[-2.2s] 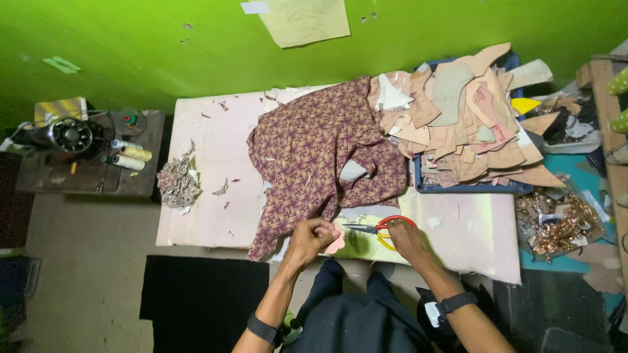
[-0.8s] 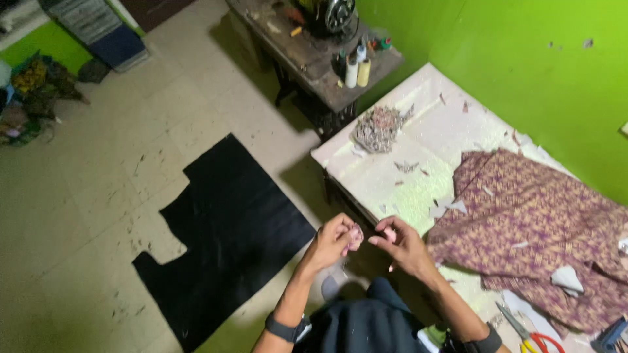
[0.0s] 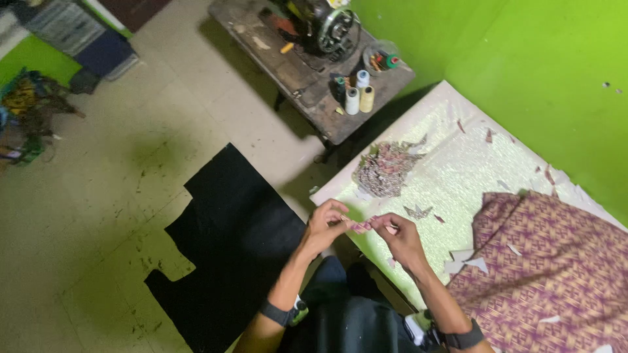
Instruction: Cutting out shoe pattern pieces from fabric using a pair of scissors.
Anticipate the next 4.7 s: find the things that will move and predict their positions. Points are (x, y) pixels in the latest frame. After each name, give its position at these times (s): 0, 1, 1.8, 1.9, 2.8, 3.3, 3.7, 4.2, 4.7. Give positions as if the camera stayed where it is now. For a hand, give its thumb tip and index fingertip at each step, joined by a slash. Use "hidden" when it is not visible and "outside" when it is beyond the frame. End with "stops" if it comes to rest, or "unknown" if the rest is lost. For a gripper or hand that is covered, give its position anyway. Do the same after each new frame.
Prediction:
small pink pattern template: (391, 261) hidden (408, 198) (412, 218) outside outside outside hidden hidden
large purple patterned fabric: (545, 275) (545, 275) (545, 275) (545, 275) (545, 275) (548, 284) (536, 267) (576, 282) (579, 285)
small purple fabric cutout: (360, 226) (368, 149) (394, 151) (394, 151) hidden hidden hidden hidden hidden
left hand: (351, 225)/(346, 213) (345, 144)/(343, 141) (406, 198)/(407, 202) (408, 216)/(410, 220) outside outside/(459, 326) (478, 303)/(473, 287) outside (625, 289)/(621, 276)
right hand: (373, 224)/(371, 225) (381, 157)/(394, 161) (432, 200)/(429, 201) (438, 220)/(432, 220) outside outside outside outside/(599, 352) outside

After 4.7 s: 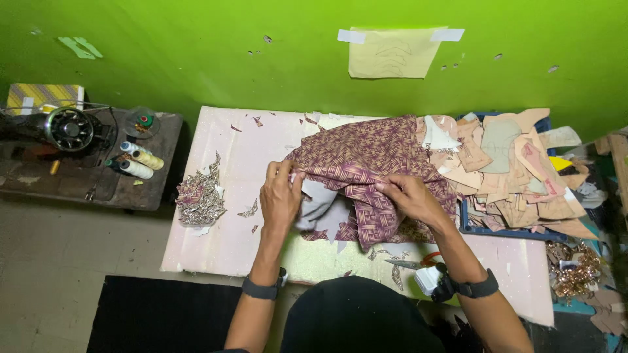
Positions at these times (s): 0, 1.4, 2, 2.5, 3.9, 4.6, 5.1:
large purple patterned fabric: (368, 176) (375, 156) (382, 166) (384, 162) (380, 166) stops
left hand: (306, 176)/(301, 170) (284, 138)/(324, 132) (344, 166)/(349, 185) (374, 180)/(369, 196) (352, 179)/(358, 170) (367, 198)/(362, 176) (358, 184)/(361, 184)
right hand: (380, 186)/(383, 195) (460, 135)/(459, 138) (437, 156)/(437, 157) (449, 163)/(445, 163) (462, 174)/(458, 175) (382, 190)/(383, 174) (385, 183)/(384, 180)

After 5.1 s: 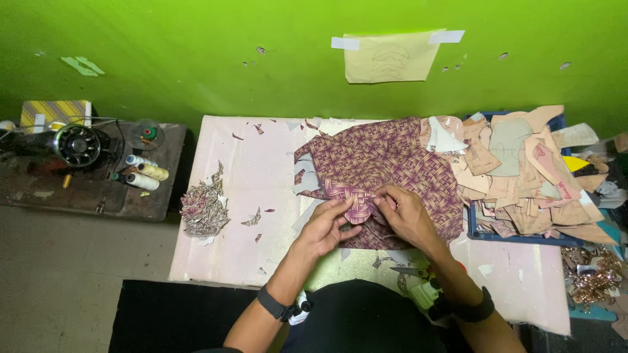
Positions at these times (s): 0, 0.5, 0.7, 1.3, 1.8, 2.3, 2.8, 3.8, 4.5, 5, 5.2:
red and yellow scissors: (420, 273) (420, 273) (420, 273) (420, 273) (420, 273) (420, 273) (420, 273) (420, 273) (439, 272) (444, 273) (446, 272)
small pink pattern template: hidden (405, 222) (388, 208) (354, 212) (349, 213) (349, 220) (352, 223) (354, 221) (365, 229) (369, 233) (372, 235)
large purple patterned fabric: (381, 176) (379, 174) (379, 175) (377, 177) (377, 178) (377, 178) (381, 179) (381, 181) (408, 184) (415, 185) (417, 180)
left hand: (350, 201)/(354, 201) (351, 205)/(358, 199) (346, 207)/(355, 203) (337, 210)/(347, 204) (332, 209)/(346, 202) (346, 218)/(346, 205) (348, 218)/(346, 206) (346, 219)/(343, 202) (362, 227)/(361, 215) (366, 230)/(362, 223) (369, 233)/(365, 226)
right hand: (377, 200)/(377, 196) (400, 204)/(388, 184) (399, 190)/(383, 185) (361, 213)/(355, 207) (360, 216)/(356, 212) (362, 220)/(356, 217) (364, 222)/(358, 220) (391, 220)/(391, 214) (445, 278)/(443, 269) (454, 278)/(450, 269) (456, 277)/(452, 271)

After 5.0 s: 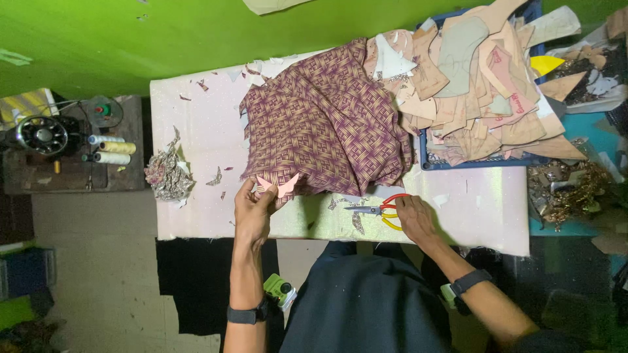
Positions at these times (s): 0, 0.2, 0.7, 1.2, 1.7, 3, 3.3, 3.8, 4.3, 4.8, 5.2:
red and yellow scissors: (380, 211) (384, 209) (395, 221) (282, 241) (258, 223) (270, 222) (249, 197) (254, 197) (254, 198) (262, 191) (267, 189)
small pink pattern template: (280, 188) (281, 190) (261, 190) (235, 190) (227, 190) (244, 205) (238, 213) (243, 215) (244, 217) (248, 210) (247, 207)
large purple patterned fabric: (324, 127) (324, 122) (304, 139) (271, 156) (260, 160) (264, 161) (263, 163) (272, 160) stops
left hand: (275, 186)/(272, 179) (276, 189)/(274, 182) (253, 189)/(257, 179) (225, 189)/(231, 179) (214, 189)/(217, 173) (234, 203)/(238, 189) (230, 209)/(244, 202) (225, 208)/(241, 203) (244, 217)/(245, 202) (239, 208)/(248, 195) (229, 200)/(246, 195)
right hand: (406, 211)/(402, 203) (409, 210)/(405, 204) (406, 234)/(406, 237) (300, 242)/(297, 261) (282, 225)/(265, 238) (261, 237)/(278, 232) (249, 208)/(261, 204) (257, 209)/(267, 204) (258, 211)/(269, 207) (262, 204)/(271, 201) (264, 199)/(275, 195)

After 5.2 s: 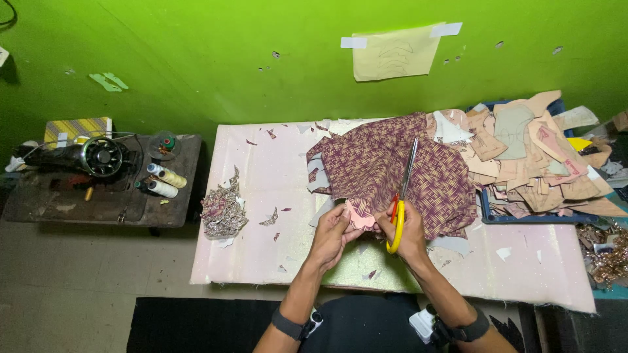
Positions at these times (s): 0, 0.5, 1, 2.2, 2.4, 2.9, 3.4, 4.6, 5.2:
red and yellow scissors: (401, 198) (400, 199) (406, 203) (413, 198) (409, 214) (399, 251) (391, 234) stops
small pink pattern template: (360, 220) (360, 218) (355, 212) (362, 220) (358, 214) (352, 199) (365, 199) (362, 206) (359, 208)
left hand: (348, 210)/(362, 208) (358, 218)/(355, 199) (354, 214)/(347, 201) (368, 222)/(367, 208) (361, 217)/(359, 200) (354, 198)/(352, 186) (370, 201)/(369, 185) (364, 207)/(363, 193) (361, 212)/(360, 195)
right hand: (377, 214)/(387, 212) (377, 215)/(388, 214) (370, 227)/(379, 215) (378, 214)/(398, 209) (388, 229)/(403, 227) (404, 265)/(402, 277) (389, 244)/(386, 250) (386, 247)/(389, 264) (387, 247)/(390, 264)

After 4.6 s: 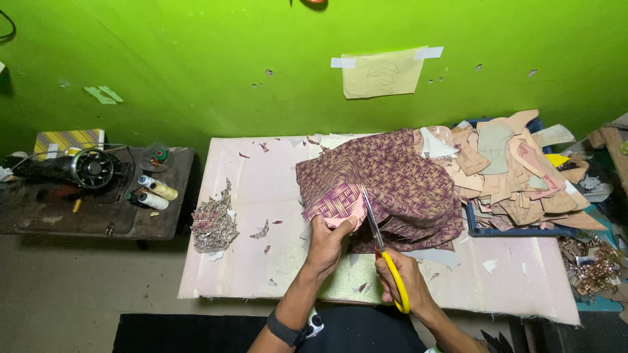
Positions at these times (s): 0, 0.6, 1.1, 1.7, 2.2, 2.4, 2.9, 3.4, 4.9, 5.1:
red and yellow scissors: (382, 248) (379, 248) (380, 249) (386, 249) (389, 256) (393, 258) (401, 269) (402, 274) (394, 268) (392, 271)
small pink pattern template: (353, 218) (351, 219) (354, 226) (347, 222) (342, 229) (339, 239) (334, 257) (335, 260) (344, 261) (343, 262)
left hand: (355, 218)/(354, 205) (352, 223)/(351, 207) (356, 229)/(358, 216) (348, 225)/(348, 208) (343, 237)/(343, 218) (341, 246)/(345, 227) (330, 263)/(337, 245) (329, 267)/(337, 253) (337, 269)/(353, 246) (338, 272)/(353, 249)
right hand: (377, 258)/(381, 275) (378, 258)/(381, 275) (384, 258)/(376, 268) (391, 260)/(390, 276) (404, 269)/(396, 280) (410, 269)/(397, 279) (423, 285)/(417, 284) (424, 295)/(427, 279) (425, 296)/(412, 274) (428, 298)/(408, 277)

